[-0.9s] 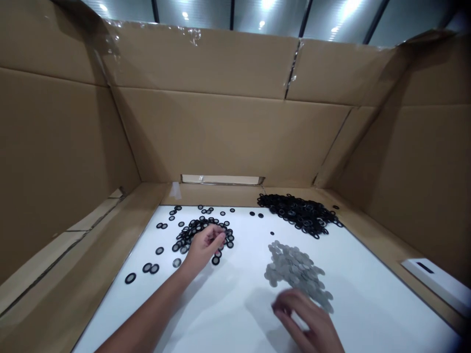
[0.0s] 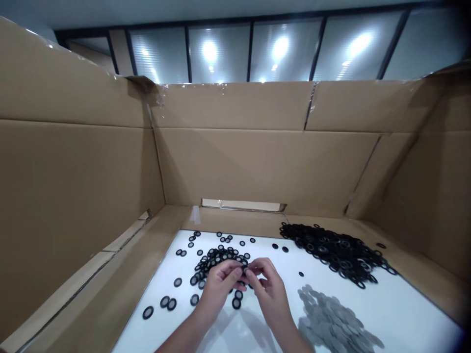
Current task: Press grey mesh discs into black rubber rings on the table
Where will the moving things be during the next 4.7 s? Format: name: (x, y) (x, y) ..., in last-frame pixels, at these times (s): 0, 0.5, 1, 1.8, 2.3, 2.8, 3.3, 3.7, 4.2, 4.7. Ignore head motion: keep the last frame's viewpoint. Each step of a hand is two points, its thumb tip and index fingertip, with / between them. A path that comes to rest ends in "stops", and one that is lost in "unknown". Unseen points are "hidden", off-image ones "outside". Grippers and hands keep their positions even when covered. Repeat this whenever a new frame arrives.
black rubber ring: (244, 270) (246, 272) (246, 273) (249, 281) (240, 293) (250, 280) (240, 298) (251, 281) (242, 288) (243, 291)
grey mesh disc: (245, 270) (246, 271) (246, 273) (249, 281) (240, 293) (250, 280) (240, 298) (251, 281) (242, 288) (243, 291)
left hand: (243, 266)/(244, 268) (246, 273)/(251, 274) (247, 272)/(249, 273) (250, 275)/(246, 286) (242, 302)/(236, 300) (252, 279)/(247, 286) (240, 305)/(232, 303) (254, 281)/(249, 287) (246, 292)/(231, 294) (244, 294)/(233, 295)
right hand: (249, 269)/(249, 272) (251, 273)/(243, 271) (250, 272)/(252, 281) (252, 273)/(258, 292) (242, 291)/(253, 304) (251, 274)/(255, 291) (241, 290)/(254, 308) (255, 277)/(258, 297) (246, 284)/(255, 307) (245, 287)/(255, 308)

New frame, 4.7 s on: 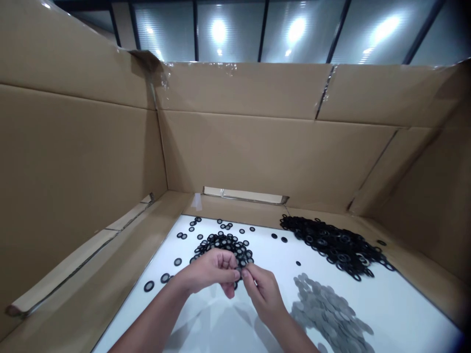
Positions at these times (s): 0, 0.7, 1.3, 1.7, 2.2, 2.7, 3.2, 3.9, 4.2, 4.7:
black rubber ring: (241, 273) (243, 269) (241, 277) (238, 278) (237, 282) (245, 268) (245, 271) (248, 266) (245, 270) (244, 270)
grey mesh disc: (241, 273) (243, 269) (241, 277) (238, 278) (237, 282) (245, 268) (245, 271) (248, 266) (245, 270) (244, 270)
left hand: (242, 275)/(232, 275) (246, 272)/(240, 274) (243, 279)/(231, 281) (242, 282)/(234, 282) (241, 289)/(228, 285) (247, 269)/(243, 273) (247, 276)/(233, 279) (250, 266)/(244, 270) (249, 269)/(236, 274) (244, 269)/(238, 273)
right hand: (244, 270)/(252, 288) (246, 263)/(252, 281) (244, 269)/(250, 289) (239, 270)/(241, 296) (240, 279)/(252, 299) (247, 265)/(251, 284) (247, 265)/(253, 287) (251, 265)/(251, 286) (248, 265)/(251, 289) (249, 264)/(249, 281)

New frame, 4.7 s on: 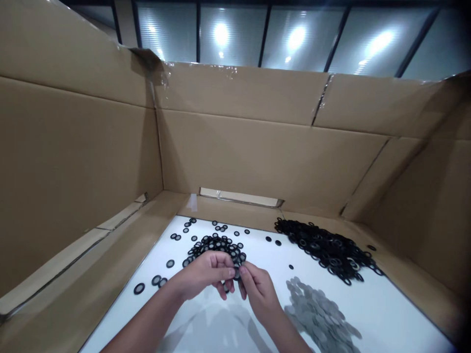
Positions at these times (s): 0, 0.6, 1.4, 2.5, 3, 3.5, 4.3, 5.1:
left hand: (237, 272)/(231, 276) (233, 267)/(228, 271) (236, 278)/(239, 277) (238, 266)/(236, 277) (243, 268)/(236, 283) (246, 267)/(240, 277) (237, 270)/(236, 273) (239, 272)/(236, 276)
right hand: (242, 267)/(242, 284) (238, 277)/(234, 263) (236, 279)/(230, 266) (241, 269)/(239, 266) (247, 261)/(251, 282) (248, 261)/(250, 282) (236, 274)/(233, 266) (235, 276)/(237, 268)

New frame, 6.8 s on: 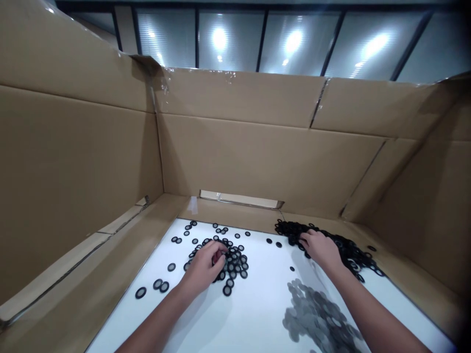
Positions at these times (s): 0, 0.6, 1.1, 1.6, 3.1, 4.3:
black rubber ring: (301, 240) (249, 277) (248, 278) (247, 278) (244, 270) (244, 276)
left hand: (225, 255)/(229, 255) (251, 277)/(245, 290) (249, 279)/(241, 290) (251, 282)/(244, 285) (245, 267)/(236, 277) (246, 278)/(241, 283)
right hand: (301, 240)/(299, 244) (277, 312)/(273, 301) unknown

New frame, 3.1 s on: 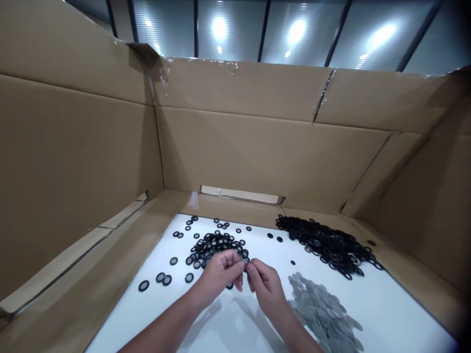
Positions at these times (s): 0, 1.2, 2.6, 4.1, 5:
black rubber ring: (246, 264) (246, 269) (247, 269) (244, 278) (249, 275)
grey mesh disc: (247, 264) (246, 269) (247, 269) (244, 278) (249, 275)
left hand: (247, 260)/(238, 270) (249, 271)/(243, 276) (250, 271)/(245, 279) (248, 282)/(237, 284) (246, 274)/(241, 280)
right hand: (249, 263)/(254, 284) (248, 265)/(254, 286) (249, 263)/(254, 281) (244, 271)/(250, 293) (254, 268)/(258, 291)

